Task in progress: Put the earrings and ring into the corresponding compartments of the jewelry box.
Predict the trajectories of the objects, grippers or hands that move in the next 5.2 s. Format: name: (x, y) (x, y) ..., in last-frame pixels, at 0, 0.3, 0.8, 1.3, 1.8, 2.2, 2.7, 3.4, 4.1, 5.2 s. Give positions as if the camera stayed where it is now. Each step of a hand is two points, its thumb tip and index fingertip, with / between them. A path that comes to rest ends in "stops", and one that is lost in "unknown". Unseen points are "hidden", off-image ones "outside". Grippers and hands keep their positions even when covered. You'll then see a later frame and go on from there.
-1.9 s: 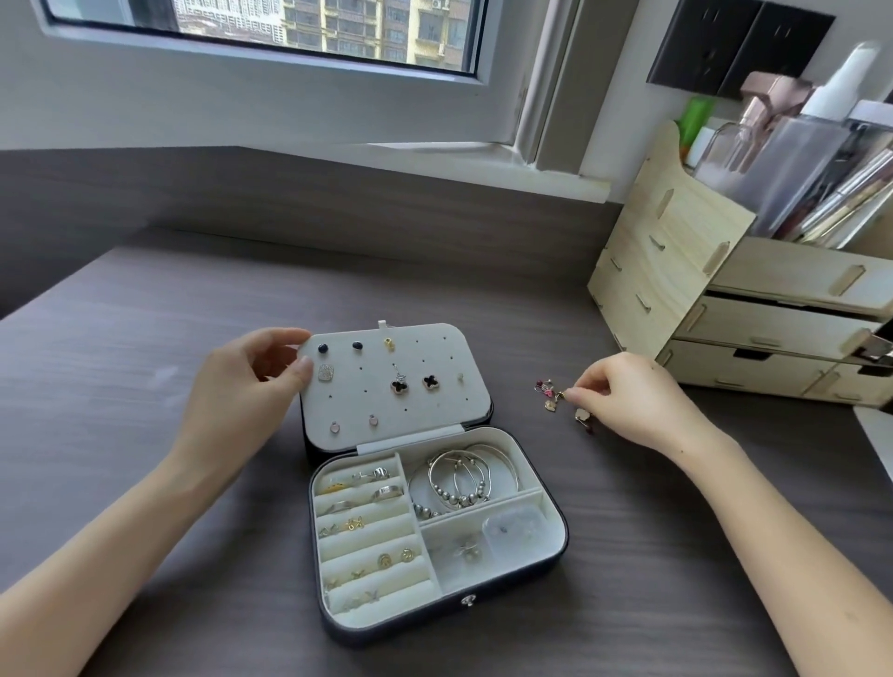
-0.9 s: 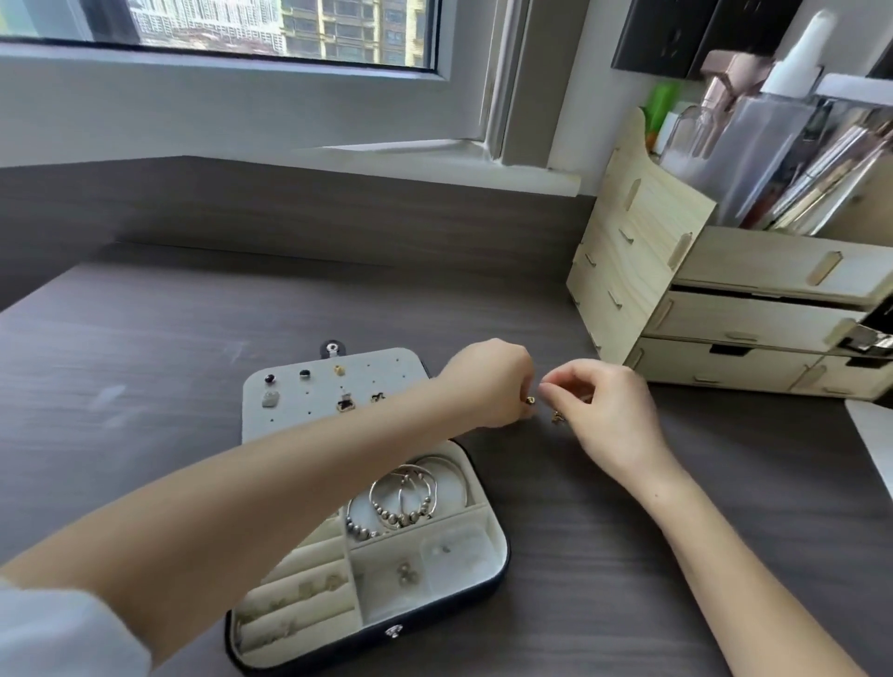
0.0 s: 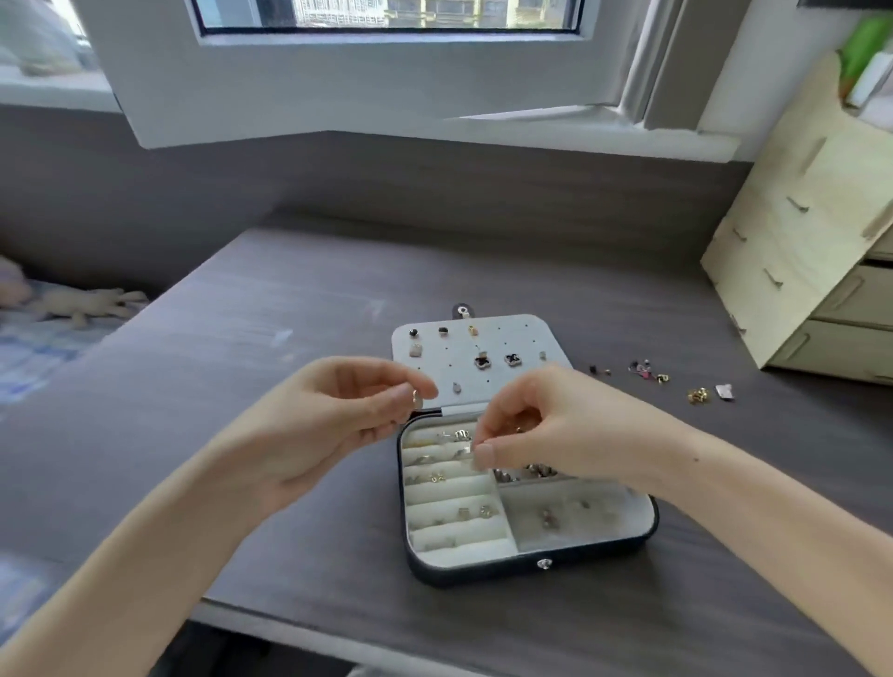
cream and gold earring: (470, 454) (473, 459) (481, 472) stops
cream and gold earring: (417, 398) (431, 437) (464, 474) stops
green earring: hidden hidden hidden hidden hidden hidden hidden hidden (607, 333) (398, 353)
small gold earring: (695, 398) (695, 398) (695, 398) (695, 398) (695, 398) (695, 398) (666, 369) hidden hidden (475, 482)
left hand: (436, 410)/(440, 402) (448, 447)/(442, 432) (475, 490)/(478, 463) (459, 473)/(464, 468) (461, 463)/(466, 453) (565, 347)/(574, 354) (639, 351)/(647, 352) (647, 343)/(645, 342) (598, 339)/(597, 334) (394, 373)/(391, 370)
right hand: (461, 457)/(470, 461) (461, 462)/(470, 467) (492, 416)/(507, 428) (581, 392)/(589, 409) (623, 376)/(632, 393) (706, 367)/(690, 368) (657, 361)/(652, 364) (670, 358)/(663, 356) (666, 367)/(662, 371) (525, 462)/(514, 487)

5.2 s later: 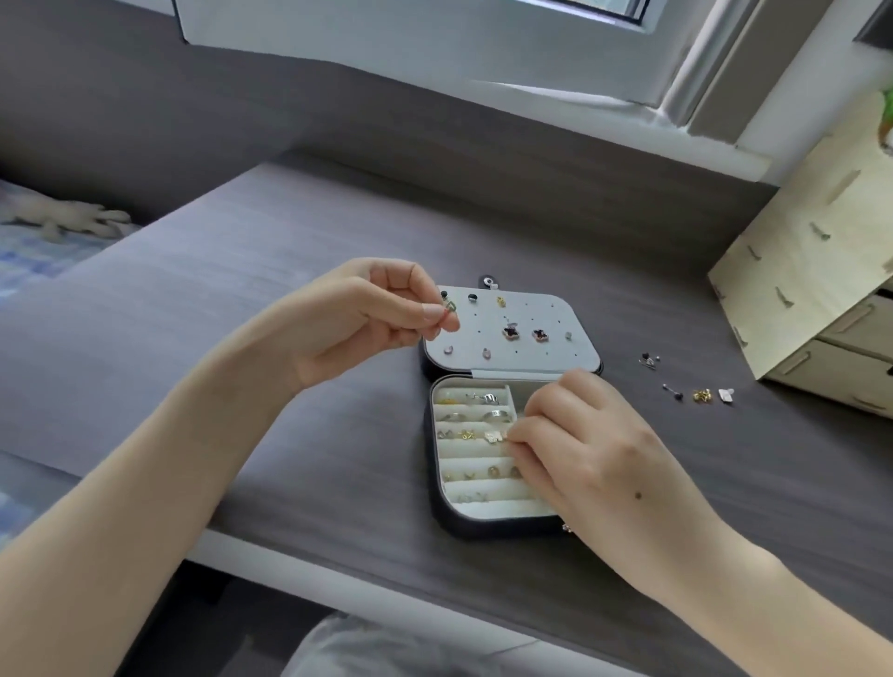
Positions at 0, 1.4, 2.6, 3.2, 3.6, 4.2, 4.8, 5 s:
pink earring: hidden hidden hidden hidden hidden (472, 373) (478, 453) (477, 456)
green earring: (451, 306) (446, 312) (449, 319) (461, 343) (466, 446) (463, 455) stops
left hand: (441, 326)/(443, 321) (435, 334)/(437, 327) (440, 338)/(440, 331) (453, 360)/(459, 352) (454, 356)/(455, 352) (471, 392)/(470, 391) (488, 454)/(479, 455) (489, 453)/(488, 451)
right hand: (550, 433)/(542, 454) (462, 440)/(446, 461) (443, 430)/(462, 423) (464, 333)/(462, 348) (455, 436)/(465, 448) (488, 421)/(469, 398) (571, 416)/(560, 408) (573, 417)/(559, 408)

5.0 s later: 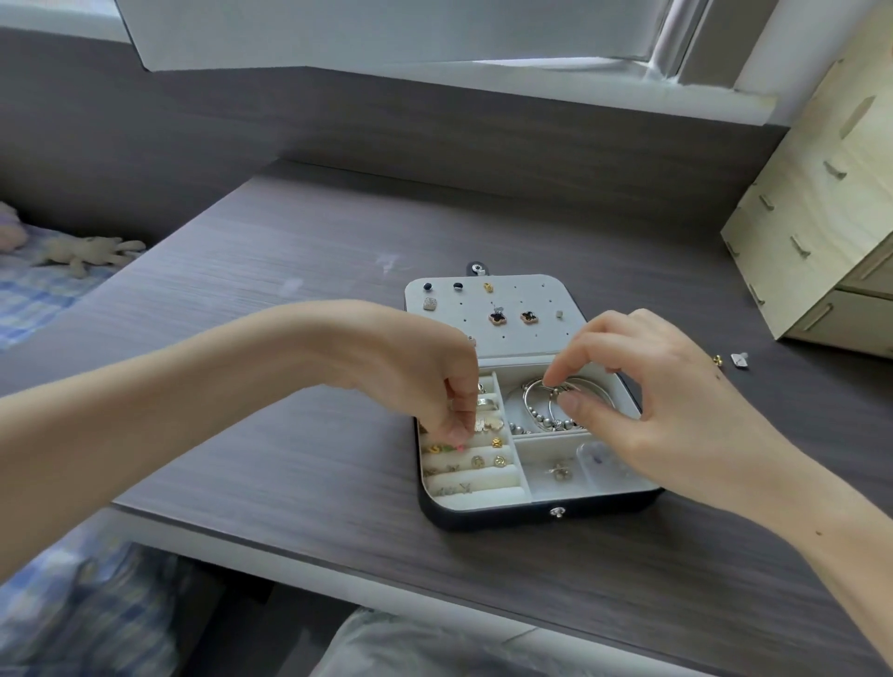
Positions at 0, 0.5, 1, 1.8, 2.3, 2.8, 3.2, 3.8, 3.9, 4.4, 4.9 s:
small gold earring: (707, 364) (707, 364) (707, 364) (707, 364) (707, 364) (711, 363) (577, 330) (489, 441) stops
gold stud earring: (715, 361) (715, 361) (715, 361) (715, 361) (722, 356) (796, 322) (709, 352) (587, 363) (583, 363) (614, 336) (628, 222)
left hand: (475, 443)/(471, 441) (494, 439)/(481, 427) (461, 368)/(444, 363) (616, 302)/(612, 310) (698, 332)/(694, 339) (710, 348)/(697, 356) (632, 365)/(604, 369) (500, 432)/(478, 436) (502, 434)/(481, 436) (523, 415)/(501, 393) (621, 245)/(616, 244)
right hand: (555, 399)/(542, 391) (574, 392)/(566, 389) (475, 436)/(498, 455) (720, 364)/(711, 351) (726, 358)/(722, 361) (794, 326)/(778, 321) (702, 349)/(692, 339) (584, 364)/(583, 343) (581, 364)/(580, 342) (619, 338)/(605, 325) (628, 205)/(605, 236)

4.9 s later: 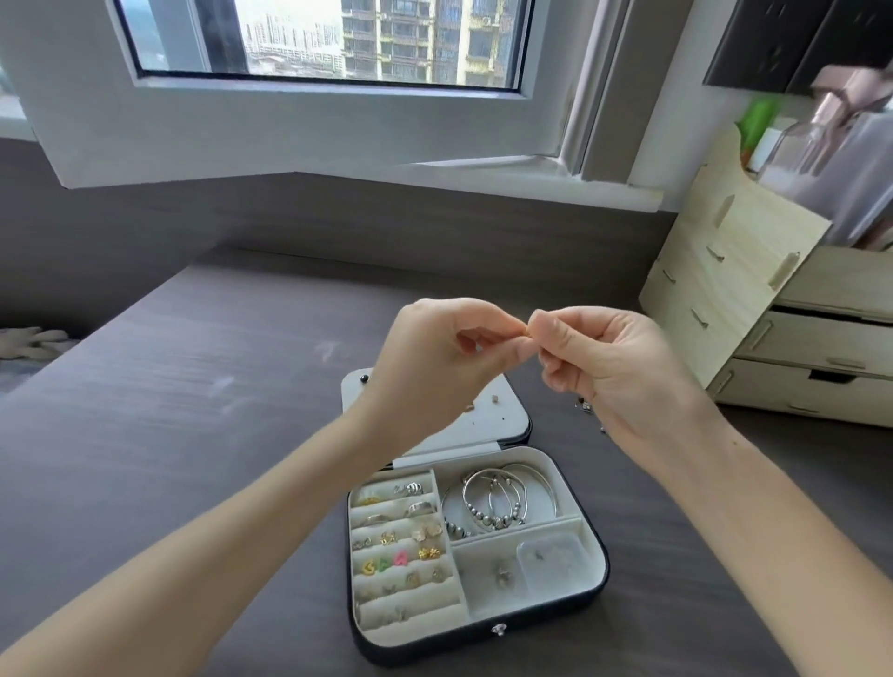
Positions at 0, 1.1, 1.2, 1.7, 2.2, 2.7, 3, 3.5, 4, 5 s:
white perforated earring panel: (467, 416) (467, 416) (467, 416) (467, 416) (429, 401) (414, 382) (412, 379) (420, 381) (441, 399) (465, 434)
gold stud earring: (533, 332) (481, 390) (483, 385) (466, 364) (453, 348) (458, 338) (461, 339) (478, 351) (500, 366) hidden
tiny gold earring back: hidden (479, 393) (479, 388) (378, 315) hidden hidden hidden hidden (416, 328) (517, 409)
left hand: (535, 343)/(531, 341) (484, 391)/(477, 409) (480, 388)/(479, 402) (377, 312)/(381, 325) (375, 351)/(374, 361) (365, 306)/(372, 319) (369, 301)/(374, 313) (373, 305)/(377, 316) (421, 331)/(421, 338) (520, 415)/(525, 415)
right hand: (531, 316)/(518, 340) (488, 391)/(491, 403) (480, 392)/(485, 405) (484, 354)/(502, 367) (458, 349)/(456, 353) (462, 340)/(460, 345) (464, 336)/(464, 345) (467, 333)/(465, 312) (501, 359)/(504, 357) (529, 405)/(540, 401)

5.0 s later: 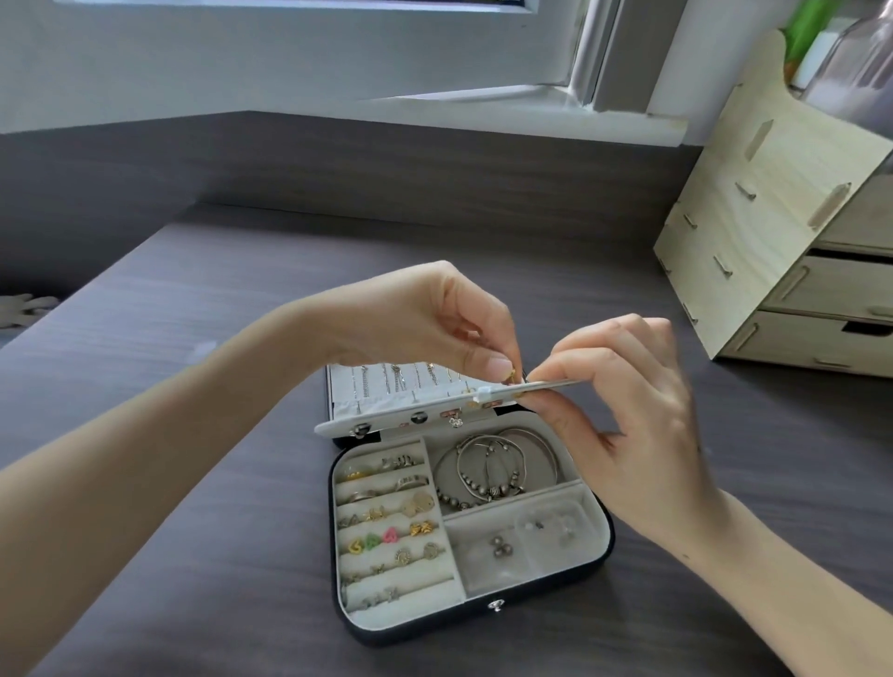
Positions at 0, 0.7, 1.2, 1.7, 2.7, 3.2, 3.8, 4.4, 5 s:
white perforated earring panel: (449, 406) (446, 408) (447, 416) (418, 357) (400, 361) (367, 359) (362, 356) (370, 347) (346, 350)
silver dangling hook earring: hidden hidden hidden (594, 368) (584, 364) (409, 305) (389, 310) (468, 310) (457, 324)
right hand: (524, 372)/(538, 366) (522, 368)/(538, 366) (520, 375)/(534, 375) (551, 268)/(532, 271) (585, 352)/(588, 355) (423, 303)/(420, 305) (404, 316)/(405, 323) (483, 304)/(481, 324) (473, 324)/(477, 347)

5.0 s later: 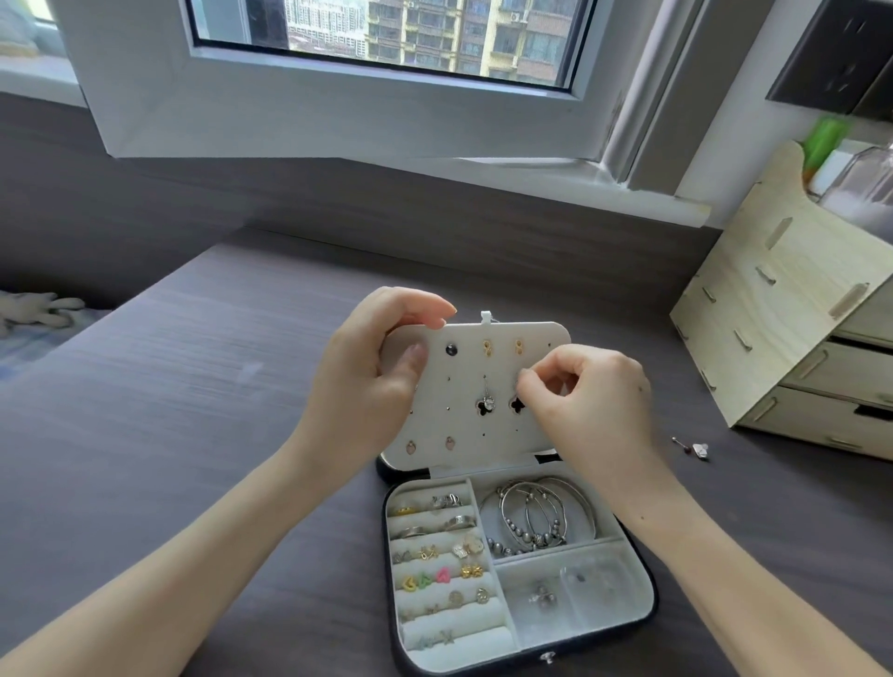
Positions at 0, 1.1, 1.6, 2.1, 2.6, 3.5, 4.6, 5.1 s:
silver dangling hook earring: (522, 373) (510, 378) (508, 381) (510, 378) (469, 364) (524, 362) (516, 377) (518, 394)
left hand: (425, 347)/(454, 316) (420, 351)/(454, 323) (409, 359)/(445, 328) (410, 358)/(449, 328) (490, 372)/(484, 357) (426, 372)/(459, 332) (415, 382)/(454, 337) (410, 382)/(450, 332)
right hand: (523, 372)/(526, 395) (508, 378)/(513, 386) (523, 379)/(502, 375) (520, 357)/(525, 376) (482, 332)/(472, 350) (530, 359)/(532, 386) (523, 364)/(525, 381) (578, 357)/(593, 381)

